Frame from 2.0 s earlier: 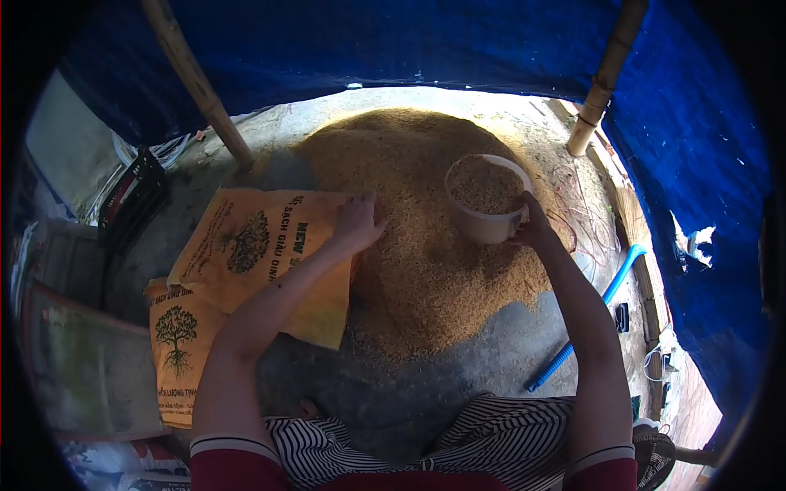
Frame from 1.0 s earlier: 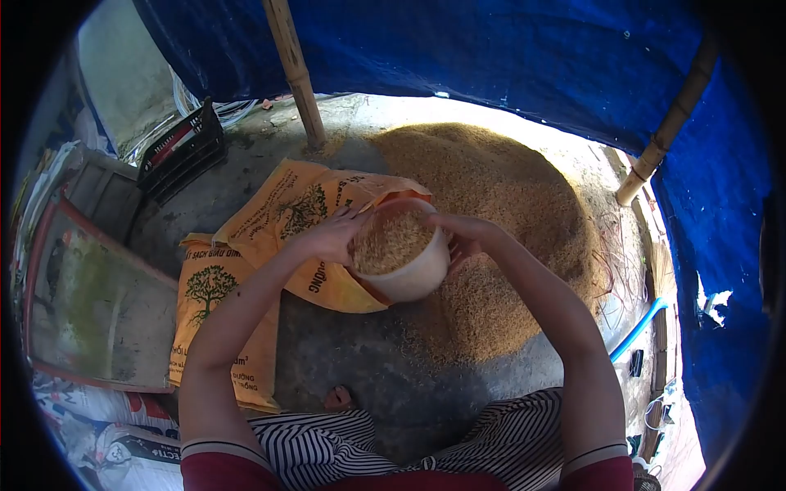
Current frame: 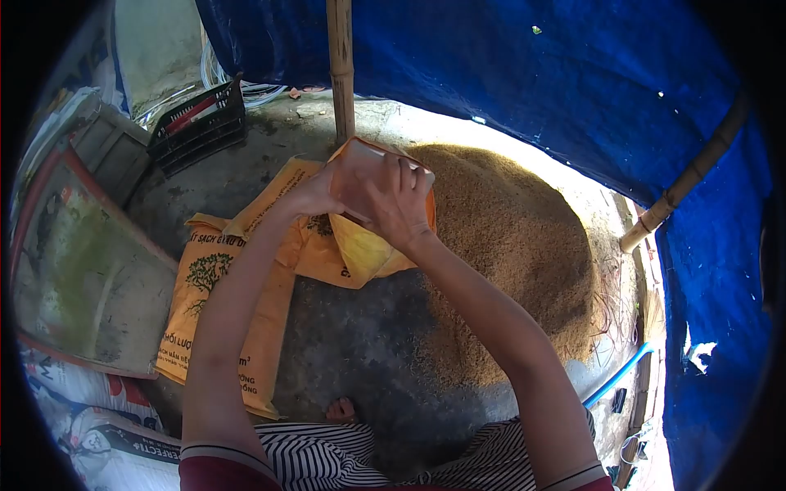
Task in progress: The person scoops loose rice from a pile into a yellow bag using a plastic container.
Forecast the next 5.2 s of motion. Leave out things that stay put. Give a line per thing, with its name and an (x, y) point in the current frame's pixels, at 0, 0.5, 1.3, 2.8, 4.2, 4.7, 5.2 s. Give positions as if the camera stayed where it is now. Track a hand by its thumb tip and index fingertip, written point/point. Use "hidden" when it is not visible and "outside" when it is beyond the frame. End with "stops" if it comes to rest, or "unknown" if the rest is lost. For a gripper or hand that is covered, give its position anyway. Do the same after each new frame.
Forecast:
white plastic container: (372, 180) (432, 190) (553, 279) (553, 279) (545, 277) stops
yellow-orange open soil bag: (329, 228) (332, 229) (352, 226) (375, 206) (444, 236) (444, 236) (436, 233)
left hand: (344, 208)/(348, 156) (354, 212)/(358, 163) (373, 212)/(374, 168) (383, 154)/(391, 124) (454, 345)/(460, 342) (517, 297)/(512, 295) (478, 305)/(509, 279)
right hand: (366, 220)/(358, 173) (440, 209)/(467, 164) (507, 229)/(503, 230) (433, 204)/(431, 192) (557, 303)/(562, 289) (530, 307)/(527, 303) (580, 294)/(582, 300)

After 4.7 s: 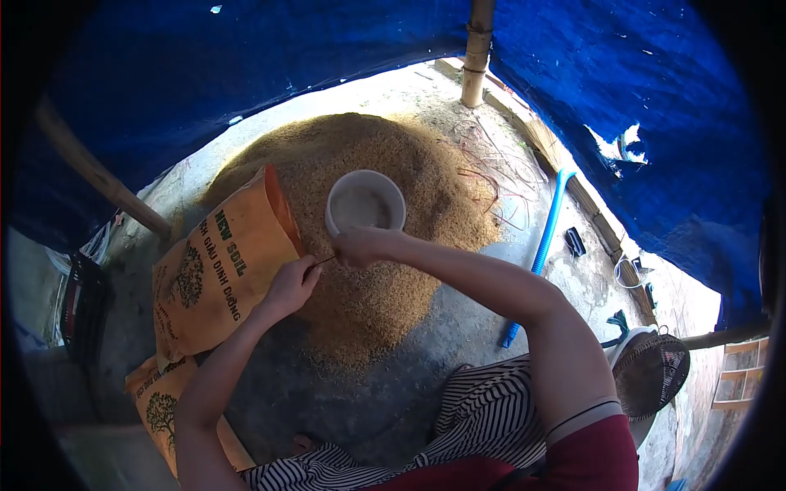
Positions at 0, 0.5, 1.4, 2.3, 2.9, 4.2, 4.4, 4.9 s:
white plastic container: (366, 209) (366, 209) (345, 194) (327, 173) (439, 134) (405, 176) (395, 182) (372, 181)
yellow-orange open soil bag: (225, 268) (219, 273) (185, 308) (228, 308) stops
left hand: (317, 269)/(315, 268) (305, 295)/(307, 254) (189, 339)/(185, 335) (280, 305)/(278, 299) (375, 350)/(347, 301) (355, 294)/(307, 259) (356, 291)/(308, 253) (359, 290)/(311, 254)
right hand: (347, 263)/(348, 257) (412, 196)/(428, 196) (362, 211)/(366, 200) (337, 167)/(368, 127) (443, 167)/(451, 120) (408, 210)/(392, 166) (397, 219)/(380, 171) (384, 214)/(377, 159)

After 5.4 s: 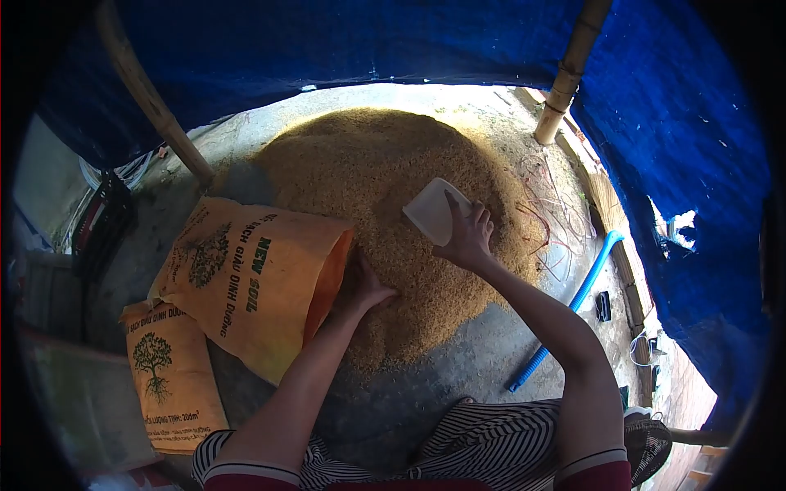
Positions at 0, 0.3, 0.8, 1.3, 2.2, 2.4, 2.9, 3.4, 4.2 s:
white plastic container: (438, 211) (433, 240) (456, 210) (450, 212) (431, 217) (435, 208) (399, 204) (316, 286) (230, 205)
yellow-orange open soil bag: (254, 277) (254, 277) (254, 277) (254, 277) (254, 277) (252, 275) (247, 272) (225, 273) (217, 261)
left hand: (395, 294)/(358, 246) (417, 275)/(395, 235) (400, 298)/(372, 246) (408, 296)/(369, 256) (377, 221)/(372, 204) (355, 298)/(357, 280) (264, 292)/(276, 255) (224, 296)/(248, 251) (160, 236)/(160, 194)
right hand: (440, 250)/(453, 190) (432, 262)/(456, 207) (468, 211)/(491, 181) (449, 243)/(467, 193) (470, 217)/(452, 227) (471, 204)/(459, 212) (436, 188)/(420, 199) (309, 267)/(322, 266) (199, 256)/(178, 224)

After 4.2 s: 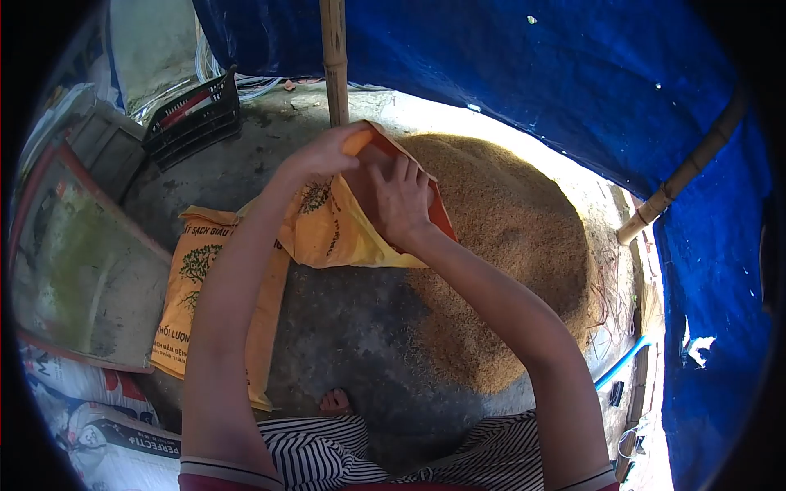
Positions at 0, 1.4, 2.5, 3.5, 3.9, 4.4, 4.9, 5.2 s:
white plastic container: (384, 172) (549, 238) (542, 280) stops
yellow-orange open soil bag: (344, 215) (394, 226) (301, 122) (395, 195) (389, 196) (332, 188) (326, 204) (354, 213)
left hand: (352, 163)/(370, 124) (393, 192)/(421, 154) (252, 50)/(242, 30) (420, 272)/(405, 260) (372, 250)/(364, 247) (303, 196)/(311, 190) (286, 132)/(288, 124) (520, 192)/(517, 164)
right hand: (383, 205)/(380, 164) (599, 250)/(581, 249) (344, 74)/(341, 68) (486, 194)/(496, 191) (474, 216)/(482, 205) (429, 229)/(428, 209) (543, 241)/(539, 236) (567, 269)/(566, 256)

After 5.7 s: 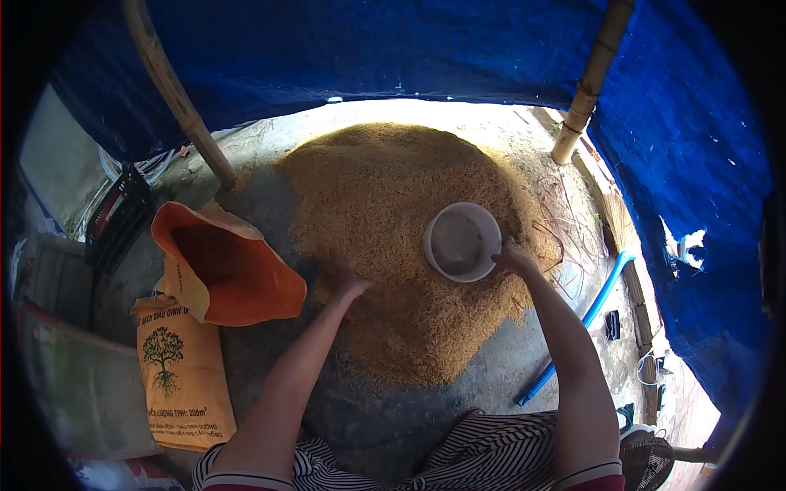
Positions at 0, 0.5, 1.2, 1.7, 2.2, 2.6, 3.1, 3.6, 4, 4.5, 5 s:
white plastic container: (463, 242) (440, 256) (417, 135) (418, 211) (465, 179) (448, 218) (450, 206) (428, 231) (413, 258) (453, 233) (432, 247)
left hand: (369, 283)/(333, 248) (377, 308)/(341, 265) (370, 308)/(344, 264) (369, 308)/(341, 267) (367, 302)/(331, 262) (370, 307)/(334, 264) (376, 300)/(339, 255) (391, 302)/(352, 267) (416, 289)/(401, 257) (357, 276)/(321, 253) (387, 284)/(358, 256)
right hand: (491, 257)/(504, 241) (454, 256)/(457, 215) (410, 160)/(403, 111) (413, 246)/(392, 203) (460, 217)/(465, 163) (440, 254)/(456, 200) (448, 244)/(460, 188) (421, 271)/(438, 212) (416, 264)/(443, 234) (444, 245)/(480, 208) (413, 261)/(452, 224)

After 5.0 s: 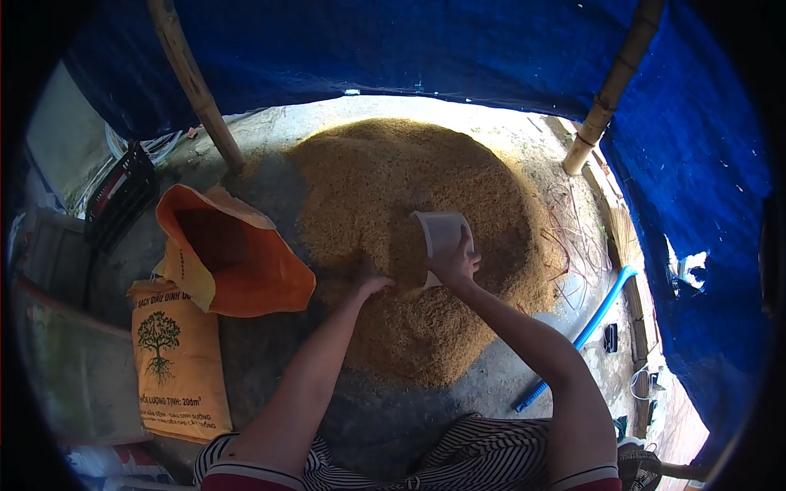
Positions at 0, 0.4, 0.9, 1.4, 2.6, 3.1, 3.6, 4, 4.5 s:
white plastic container: (441, 248) (427, 250) (446, 223) (399, 214) (322, 223) (249, 297) (221, 239) (187, 213) (188, 217)
yellow-orange open soil bag: (231, 254) (231, 254) (231, 254) (231, 254) (218, 264) (197, 256) (202, 257) (205, 233) (210, 238)
left hand: (395, 282)/(367, 252) (417, 254)/(396, 222) (365, 218)/(358, 203) (366, 179)/(357, 172) (214, 279)/(210, 253) (160, 278)/(154, 236) (165, 260)/(171, 207) (152, 238)/(148, 180) (154, 231)/(153, 178)
right hand: (425, 261)/(466, 227) (440, 279)/(444, 242) (447, 265)/(468, 229) (451, 222)/(428, 222) (384, 188)/(360, 207) (274, 243)/(283, 270) (216, 234)/(261, 196) (192, 246)/(189, 186) (206, 252)/(171, 224)

